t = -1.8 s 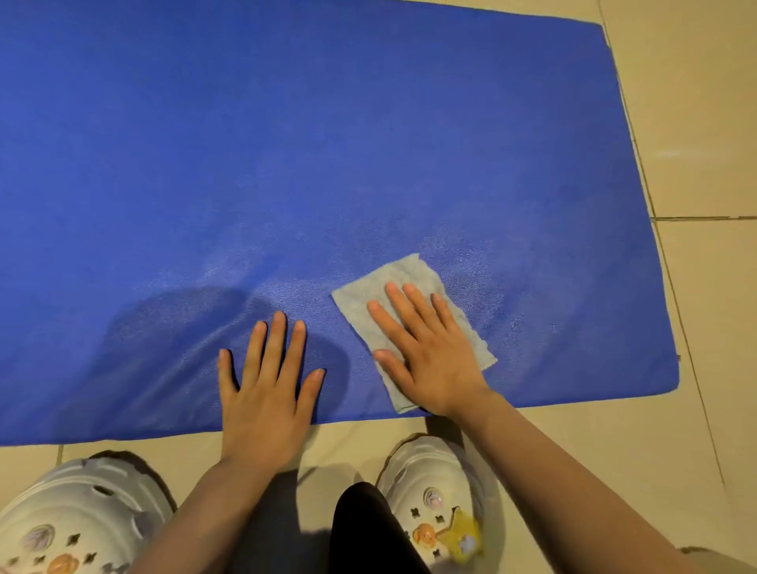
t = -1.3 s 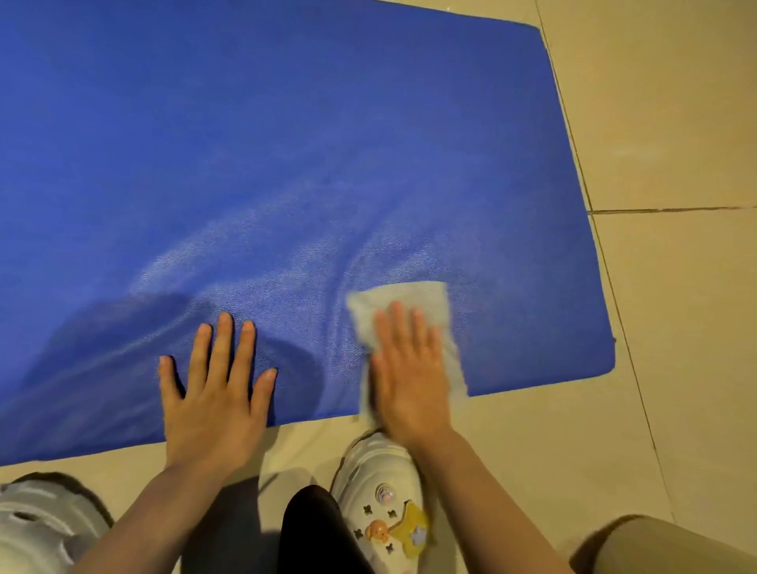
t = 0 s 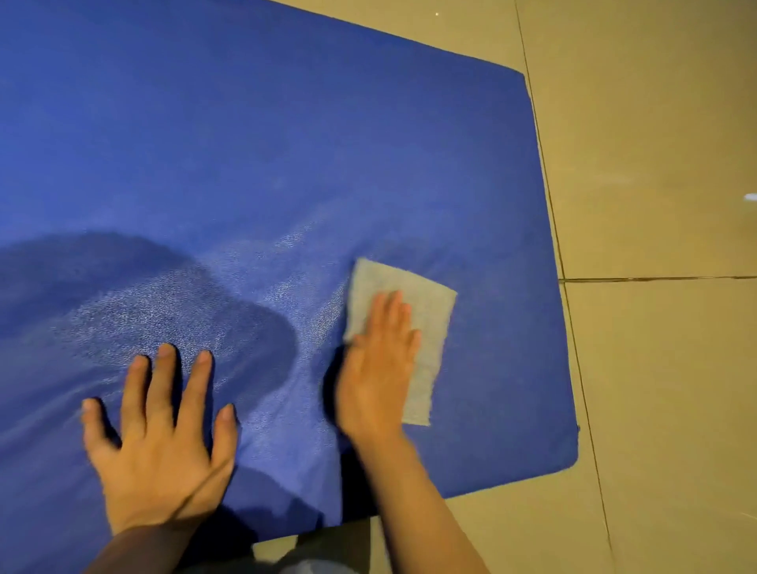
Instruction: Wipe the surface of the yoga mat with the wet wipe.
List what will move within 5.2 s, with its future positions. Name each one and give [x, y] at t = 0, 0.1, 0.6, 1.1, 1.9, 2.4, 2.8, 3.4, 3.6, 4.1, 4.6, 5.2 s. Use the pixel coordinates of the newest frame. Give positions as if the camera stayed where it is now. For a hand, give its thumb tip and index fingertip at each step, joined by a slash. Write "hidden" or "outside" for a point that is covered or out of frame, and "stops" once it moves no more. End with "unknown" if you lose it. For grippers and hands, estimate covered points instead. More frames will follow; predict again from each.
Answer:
white wet wipe: [396, 340] [361, 343] [481, 276] [490, 265] [533, 241] [447, 223] [118, 231] [304, 240] [192, 243] [199, 241] [261, 152] [160, 96]
left hand: [218, 401]/[190, 355] [221, 404]/[194, 355] [218, 403]/[193, 355] [223, 407]/[196, 356] [222, 402]/[194, 356] [223, 405]/[194, 361] [220, 400]/[196, 357] [226, 406]/[197, 357] [225, 405]/[197, 357] [223, 282]/[198, 243] [310, 144]/[278, 103] [203, 79]/[171, 38]
right hand: [358, 341]/[385, 291] [315, 338]/[338, 293] [458, 260]/[490, 248] [445, 262]/[470, 227] [511, 226]/[532, 222] [416, 212]/[434, 191] [71, 270]/[81, 225] [261, 258]/[275, 218] [138, 268]/[151, 220] [360, 259]/[382, 230] stops

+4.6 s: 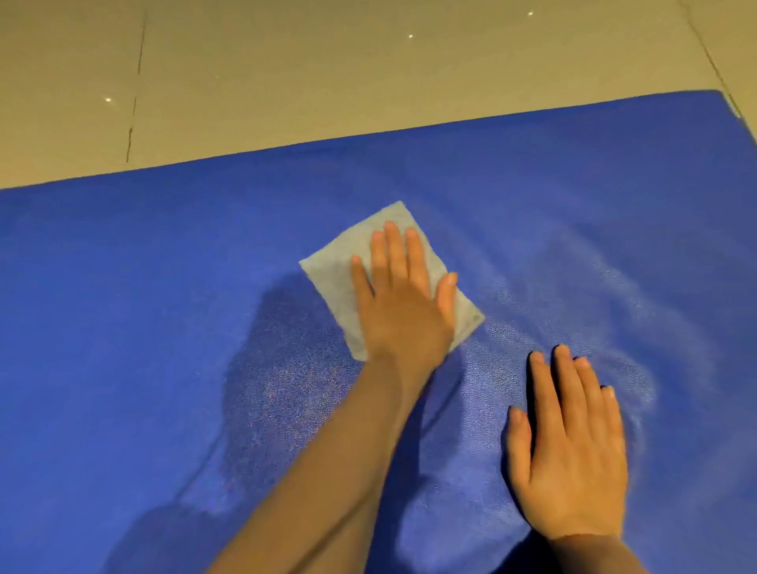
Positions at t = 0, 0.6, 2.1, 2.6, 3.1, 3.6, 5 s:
white wet wipe: [392, 288] [299, 258] [462, 267] [301, 344] [488, 281] [582, 312] [523, 351]
left hand: [441, 272]/[401, 233] [332, 236]/[302, 204] [500, 261]/[485, 229] [352, 344]/[324, 307] [533, 292]/[532, 251] [642, 334]/[639, 290] [581, 378]/[582, 335]
right hand: [522, 405]/[544, 355] [520, 405]/[542, 356] [523, 403]/[543, 353] [635, 425]/[661, 382] [688, 447]/[737, 420] [685, 440]/[737, 415] [684, 441]/[736, 415]

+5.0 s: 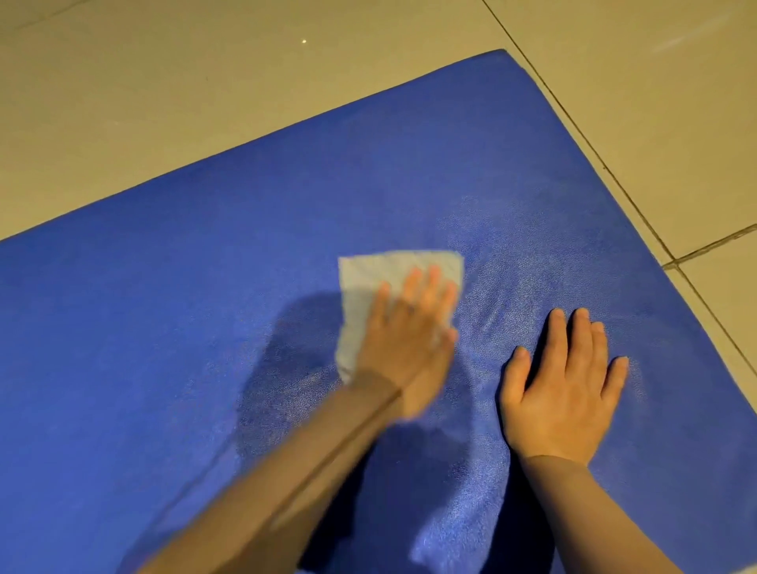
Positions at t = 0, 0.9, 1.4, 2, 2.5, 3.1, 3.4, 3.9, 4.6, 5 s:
white wet wipe: [399, 314] [464, 265] [466, 274] [549, 231] [461, 321] [357, 239] [538, 132] [403, 134] [439, 113] [310, 182]
left hand: [440, 322]/[444, 285] [524, 266]/[508, 215] [362, 355]/[337, 320] [359, 357]/[333, 319] [359, 355]/[334, 317] [360, 355]/[334, 325] [363, 353]/[336, 322] [363, 350]/[338, 321] [365, 348]/[340, 318] [358, 347]/[341, 323]
right hand: [528, 349]/[567, 316] [530, 347]/[566, 316] [528, 349]/[559, 318] [509, 217]/[533, 177] [406, 316]/[423, 268] [314, 230]/[332, 187] [492, 119]/[533, 83] [357, 142]/[365, 95] [386, 114]/[403, 69] [266, 174]/[285, 130]

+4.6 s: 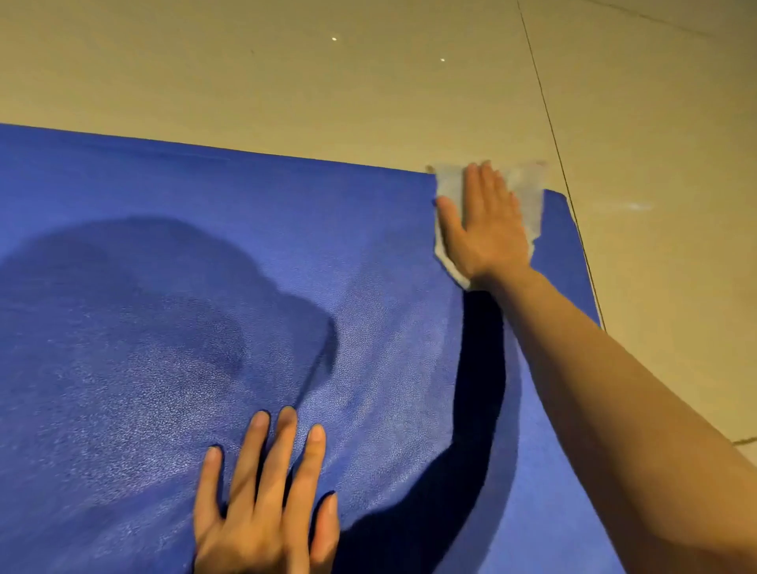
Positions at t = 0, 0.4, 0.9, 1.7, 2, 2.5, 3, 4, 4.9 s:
white wet wipe: [487, 222] [327, 228] [504, 245] [481, 283] [479, 286] [146, 241] [199, 252] [456, 294] [360, 293]
left hand: [327, 475]/[308, 422] [320, 475]/[307, 429] [326, 486]/[309, 425] [328, 487]/[319, 428] [70, 491]/[51, 422] [83, 484]/[53, 418] [90, 478]/[63, 415] [311, 455]/[282, 393] [307, 452]/[281, 393]
right hand: [442, 201]/[473, 164] [284, 201]/[327, 163] [471, 218]/[514, 202] [443, 263]/[481, 239] [436, 266]/[480, 244] [64, 258]/[80, 188] [112, 256]/[150, 196] [411, 285]/[465, 250] [336, 291]/[349, 248]

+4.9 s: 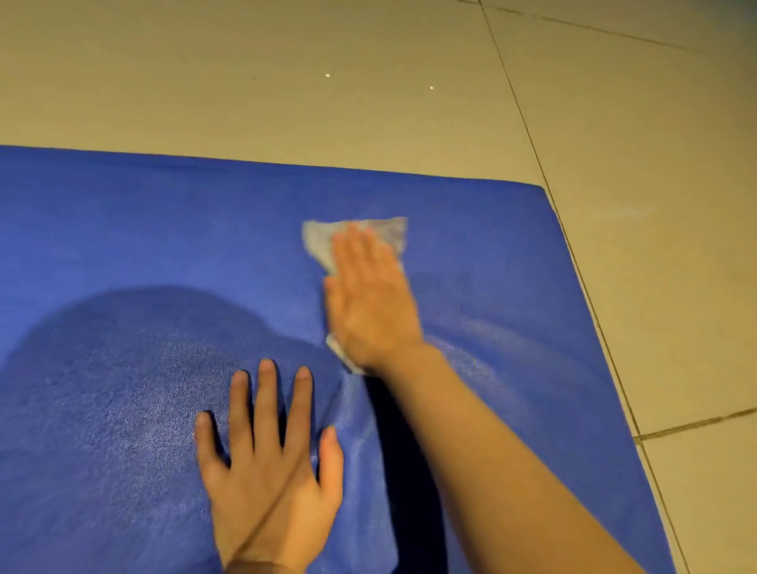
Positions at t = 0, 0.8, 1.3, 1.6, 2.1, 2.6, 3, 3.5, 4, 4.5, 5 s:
white wet wipe: [358, 284] [148, 400] [346, 395] [266, 553] [349, 568] outside outside outside [561, 391] [501, 302] [371, 327]
left hand: [314, 424]/[289, 373] outside outside outside outside outside outside outside outside/[232, 522] outside/[230, 516] outside/[230, 518]
right hand: [335, 278]/[345, 243] [109, 436]/[122, 383] [326, 412]/[333, 370] [266, 542]/[246, 539] [375, 549]/[367, 558] [395, 571]/[435, 541] outside outside [530, 357]/[570, 339] [457, 284]/[492, 247] [316, 327]/[327, 277]

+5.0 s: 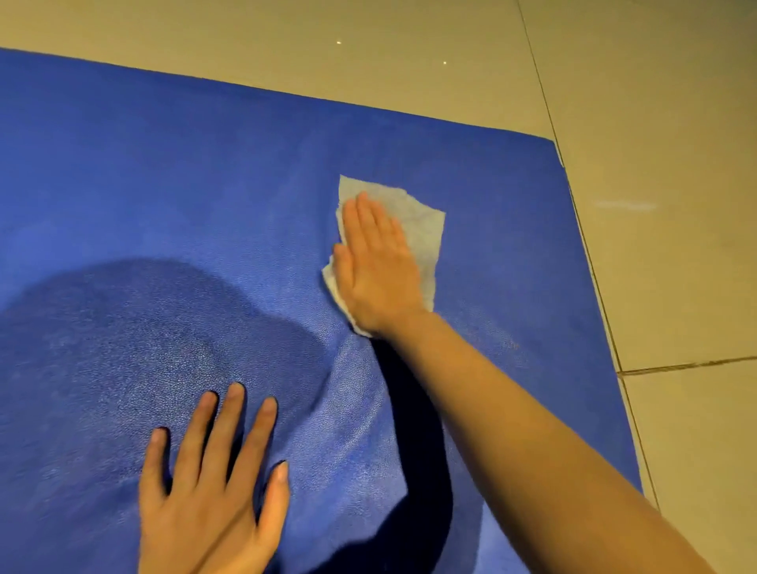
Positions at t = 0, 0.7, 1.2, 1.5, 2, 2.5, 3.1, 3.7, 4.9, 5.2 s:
white wet wipe: [386, 253] [218, 296] [421, 334] [85, 441] [579, 406] [503, 394] [416, 485] outside outside outside
left hand: [273, 457]/[258, 396] [253, 490]/[250, 437] outside/[204, 542] outside outside outside outside outside outside/[262, 519] outside/[262, 523]
right hand: [337, 246]/[347, 206] [161, 321]/[161, 273] [371, 329]/[395, 283] [26, 504]/[1, 439] [545, 380]/[573, 355] [435, 398]/[486, 338] [353, 488]/[386, 416] outside/[371, 520] outside/[626, 560] outside

